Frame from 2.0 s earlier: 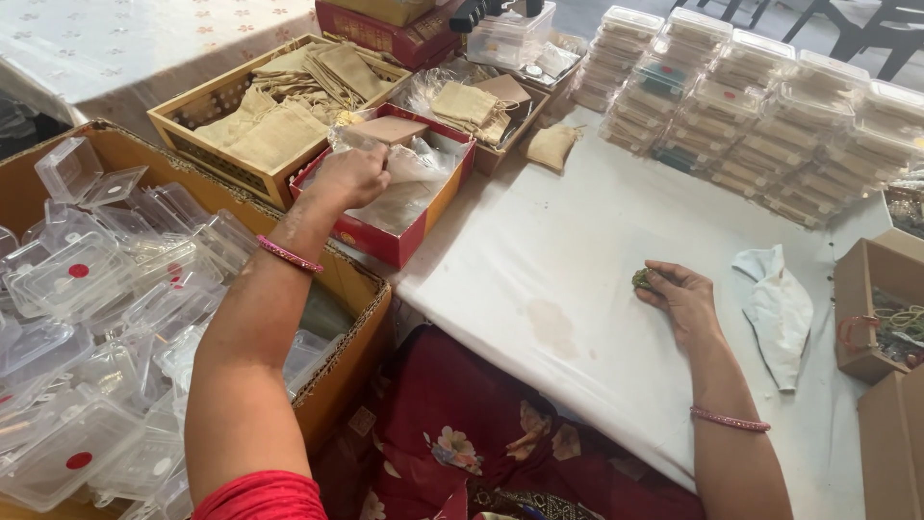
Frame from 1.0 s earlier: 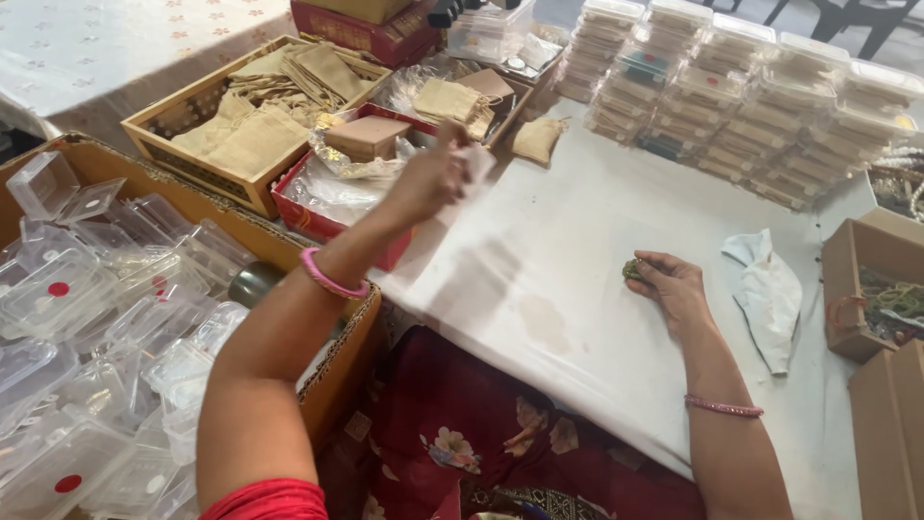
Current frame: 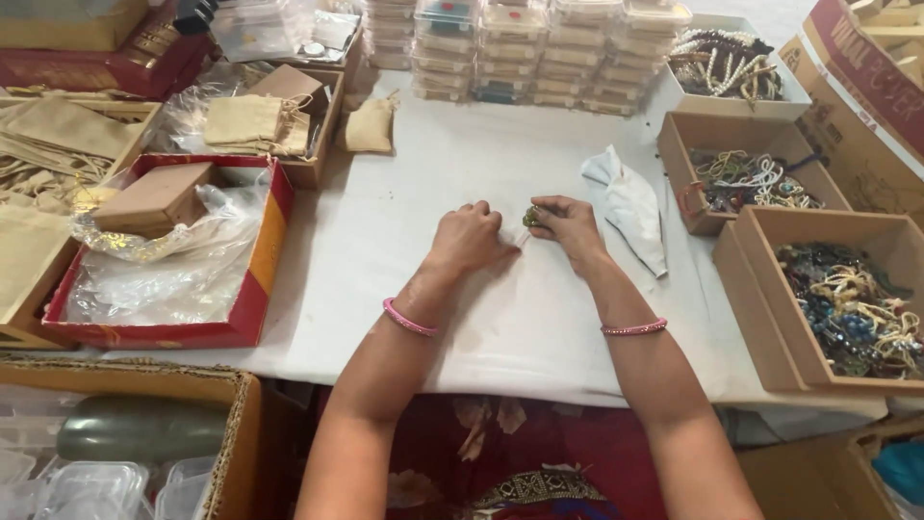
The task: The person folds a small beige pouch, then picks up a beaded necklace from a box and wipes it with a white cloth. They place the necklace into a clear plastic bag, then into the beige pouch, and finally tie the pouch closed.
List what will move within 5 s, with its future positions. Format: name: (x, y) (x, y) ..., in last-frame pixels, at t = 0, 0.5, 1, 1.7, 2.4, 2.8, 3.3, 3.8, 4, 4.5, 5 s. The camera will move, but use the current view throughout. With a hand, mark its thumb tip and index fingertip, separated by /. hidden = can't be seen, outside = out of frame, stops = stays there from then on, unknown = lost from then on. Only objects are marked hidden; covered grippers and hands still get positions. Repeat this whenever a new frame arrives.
green beaded necklace: (531, 218) (535, 213) (508, 235) (511, 236) (513, 231) (517, 234) (523, 237) (529, 241) (524, 235) (488, 222) (488, 218)
small clear plastic bag: (511, 235) (497, 203) (480, 198) (482, 197) (483, 194) (498, 207) (501, 215) (525, 214) (532, 206) (519, 202) (517, 202)
left hand: (516, 249)/(496, 228) (493, 233)/(497, 233) (504, 234)/(492, 224) (505, 235)/(494, 230) (486, 223)/(499, 218) (502, 238)/(507, 214) (492, 218)/(501, 199) (525, 221)/(503, 187) (516, 228)/(515, 211) (488, 188)/(502, 196) (468, 180)/(482, 180)
right hand: (536, 212)/(532, 204) (539, 209)/(535, 199) (514, 234)/(504, 220) (515, 236)/(504, 223) (517, 231)/(508, 220) (516, 231)/(498, 216) (494, 250)/(494, 228) (539, 203)/(548, 202) (556, 190)/(563, 191) (547, 198)/(549, 186) (551, 199)/(549, 196)

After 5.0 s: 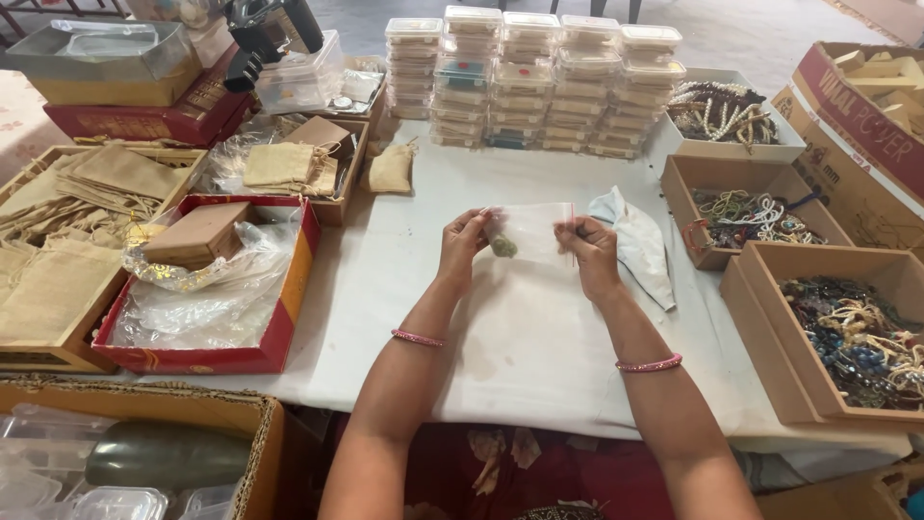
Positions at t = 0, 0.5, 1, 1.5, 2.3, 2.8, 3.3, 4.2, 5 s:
green beaded necklace: (502, 247) (498, 251) (508, 257) (501, 255) (503, 233) (537, 273) (550, 275) hidden hidden
small clear plastic bag: (530, 233) (526, 236) (536, 232) (533, 240) (533, 224) (551, 244) (560, 244) (521, 244) (521, 247)
left hand: (484, 212)/(497, 212) (473, 215)/(490, 211) (510, 226)/(520, 233) (510, 232)/(514, 233) (486, 223)/(504, 223) (553, 291)/(535, 267) (555, 280)/(551, 229) (508, 239)/(503, 227) (514, 246)/(518, 235)
right hand: (562, 231)/(560, 228) (555, 234)/(554, 232) (569, 224)/(555, 210) (555, 230)/(555, 224) (565, 235)/(563, 219) (559, 224)/(567, 214) (570, 218)/(582, 211) (524, 261)/(521, 246) (523, 260)/(520, 236)

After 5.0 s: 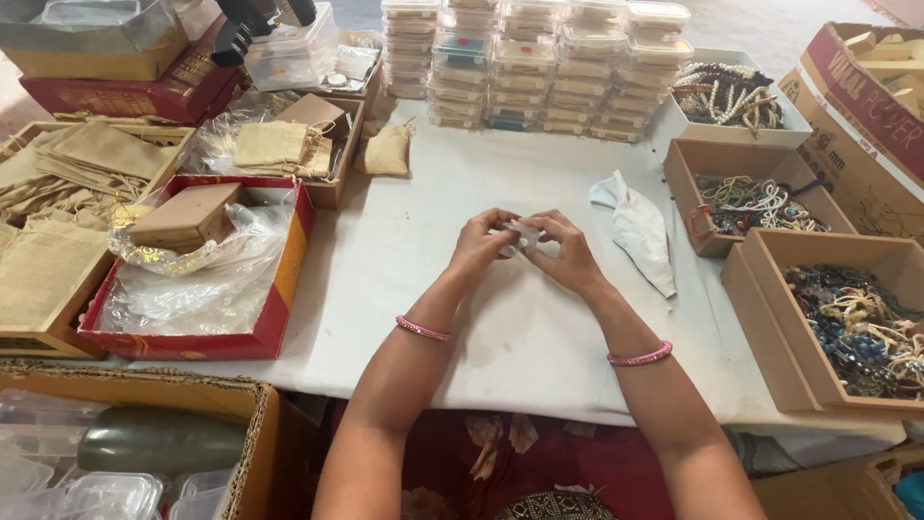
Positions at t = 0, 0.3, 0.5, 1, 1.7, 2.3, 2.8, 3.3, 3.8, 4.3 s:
small clear plastic bag: (523, 234) (519, 234) (526, 222) (523, 219) (538, 228) (543, 230) (546, 231) (549, 230) (540, 223) (516, 233)
small beige drawstring pouch: (270, 142) (270, 142) (270, 142) (270, 142) (270, 142) (270, 142) (278, 140) (280, 125) (500, 219) (525, 216)
left hand: (515, 233)/(519, 222) (507, 221)/(516, 216) (522, 226)/(520, 225) (515, 223)/(515, 221) (440, 171)/(429, 159) (351, 175)/(294, 143) (340, 167)/(312, 148) (330, 161)/(290, 135) (484, 206)/(485, 204) (514, 226)/(505, 215)
right hand: (525, 247)/(521, 223) (520, 248)/(517, 222) (535, 225)/(531, 222) (528, 227)/(528, 214) (537, 231)/(539, 216) (544, 235)/(545, 219) (548, 236)/(548, 219) (549, 236)/(551, 219) (536, 234)/(538, 216) (527, 237)/(530, 220)

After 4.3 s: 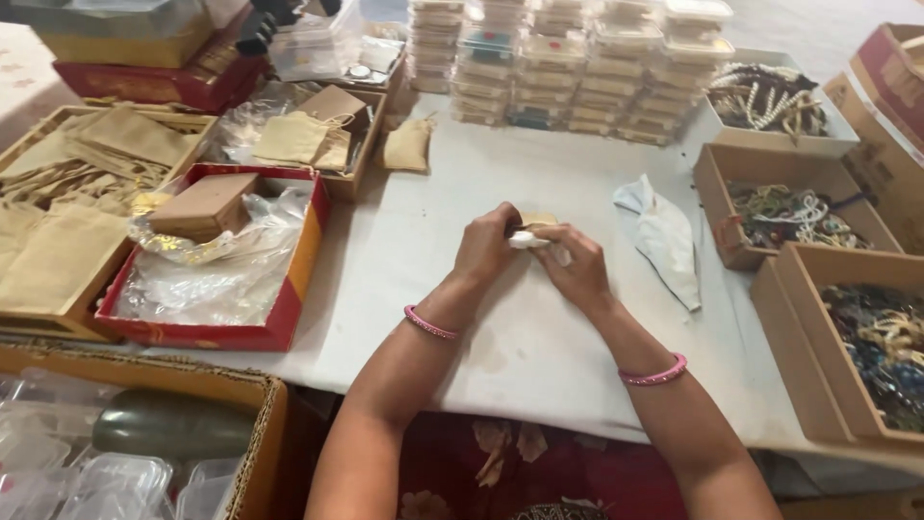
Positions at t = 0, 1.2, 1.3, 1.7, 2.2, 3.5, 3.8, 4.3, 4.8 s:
small beige drawstring pouch: (536, 224) (547, 228) (548, 236) (547, 239) (546, 239) (539, 248) stops
left hand: (525, 232)/(516, 220) (547, 252)/(546, 245) (545, 255)/(546, 248) (539, 262)/(536, 253) (542, 259)/(534, 251) (528, 270)/(525, 260) (532, 268)/(544, 256) (538, 272)/(546, 264) (517, 260)/(520, 252)
right hand: (538, 244)/(541, 227) (547, 251)/(562, 238) (546, 255)/(567, 236) (561, 252)/(566, 236) (548, 261)/(562, 228) (558, 257)/(549, 247) (565, 259)/(560, 244) (567, 253)/(561, 249) (545, 262)/(540, 252)

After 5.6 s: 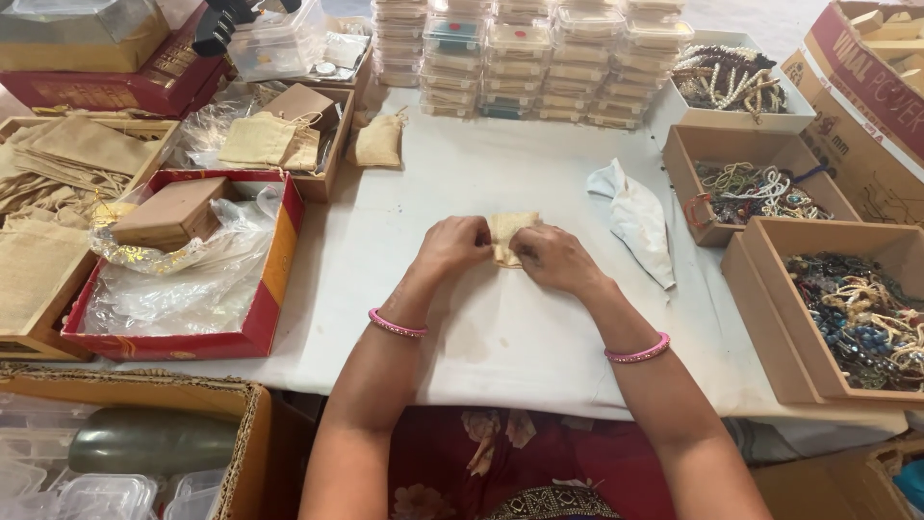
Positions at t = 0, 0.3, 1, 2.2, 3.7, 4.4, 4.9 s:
left hand: (490, 249)/(485, 240) (499, 239)/(504, 234) (503, 249)/(504, 242) (504, 241)/(502, 235) (506, 270)/(494, 243) (509, 270)/(498, 245) (511, 250)/(498, 237)
right hand: (523, 253)/(515, 244) (517, 264)/(512, 253) (530, 257)/(515, 246) (523, 250)/(513, 225) (510, 256)/(507, 238) (508, 251)/(522, 248) (515, 248)/(515, 235)

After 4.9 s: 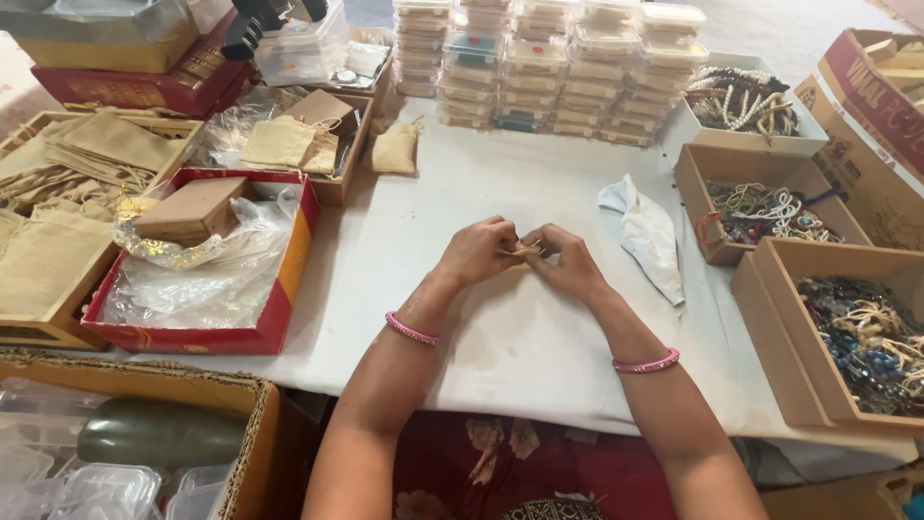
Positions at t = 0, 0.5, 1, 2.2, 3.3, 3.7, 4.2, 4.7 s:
small beige drawstring pouch: (523, 251) (516, 247) (521, 242) (531, 237) (533, 233) (526, 238) (523, 231) (516, 228)
left hand: (523, 260)/(511, 246) (513, 235)/(515, 226) (513, 238)/(509, 234) (522, 243)/(514, 236) (522, 246)/(517, 234) (520, 242)/(513, 239) (515, 241)/(507, 233) (508, 258)/(507, 245)
right hand: (527, 257)/(527, 245) (515, 263)/(519, 251) (513, 273)/(511, 252) (518, 271)/(528, 248) (531, 260)/(527, 242) (519, 268)/(521, 248) stops

